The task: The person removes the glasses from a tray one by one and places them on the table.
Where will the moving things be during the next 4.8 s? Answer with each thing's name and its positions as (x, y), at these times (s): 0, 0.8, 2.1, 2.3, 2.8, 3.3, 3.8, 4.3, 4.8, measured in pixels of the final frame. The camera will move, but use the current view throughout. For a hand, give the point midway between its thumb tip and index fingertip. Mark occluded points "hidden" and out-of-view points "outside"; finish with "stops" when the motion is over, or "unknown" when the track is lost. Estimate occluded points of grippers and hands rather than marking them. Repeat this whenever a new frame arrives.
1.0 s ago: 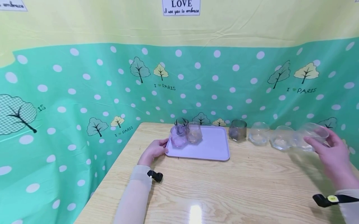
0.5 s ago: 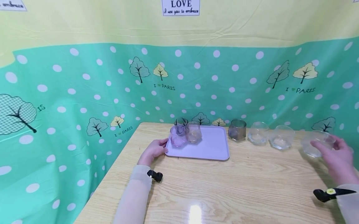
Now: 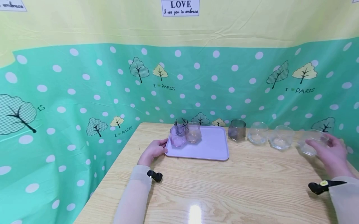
right hand: (319, 136) (316, 137) (318, 141) (321, 140) (305, 123) (244, 123) (214, 133) (199, 135) (197, 134)

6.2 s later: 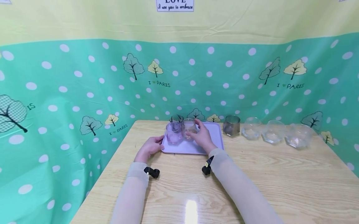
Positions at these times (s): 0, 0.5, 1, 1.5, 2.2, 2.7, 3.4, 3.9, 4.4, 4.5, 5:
amber tinted glass: (190, 129) (190, 129) (189, 129) (189, 130) (190, 132) (195, 133) (224, 135) (233, 139) stops
right hand: (189, 125) (189, 125) (188, 127) (189, 127) (189, 128) (195, 129) (225, 133) (236, 137) stops

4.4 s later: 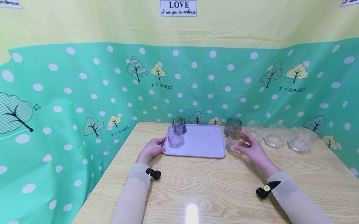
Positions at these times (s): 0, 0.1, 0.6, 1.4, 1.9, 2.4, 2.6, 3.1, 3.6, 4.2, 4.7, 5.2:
right hand: (237, 138) (237, 139) (237, 139) (241, 133) (222, 130) (186, 141) (179, 139) (176, 133) (174, 133) (176, 134) stops

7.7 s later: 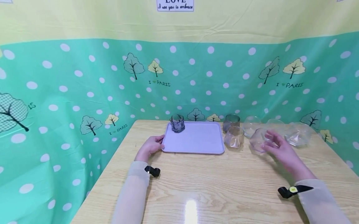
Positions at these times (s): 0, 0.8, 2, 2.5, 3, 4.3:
right hand: (265, 138) (263, 139) (264, 138) (259, 129) (230, 126) (180, 125)

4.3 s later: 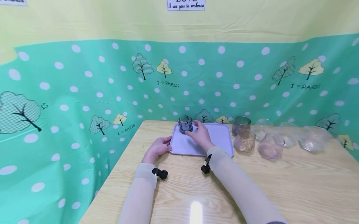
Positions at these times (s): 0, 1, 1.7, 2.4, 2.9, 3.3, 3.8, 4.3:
dark gray textured glass: (186, 125) (185, 124) (188, 128) (214, 129) (260, 131) (296, 136) (308, 148) (301, 152)
right hand: (188, 127) (185, 120) (187, 126) (216, 126) (265, 129) (301, 135) (312, 148) (310, 150)

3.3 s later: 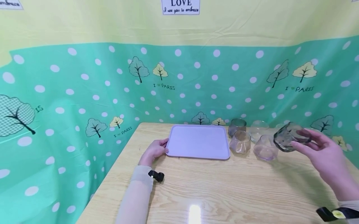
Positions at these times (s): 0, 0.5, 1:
dark gray textured glass: (290, 138) (302, 149) (296, 153)
right hand: (295, 136) (307, 149) (304, 151)

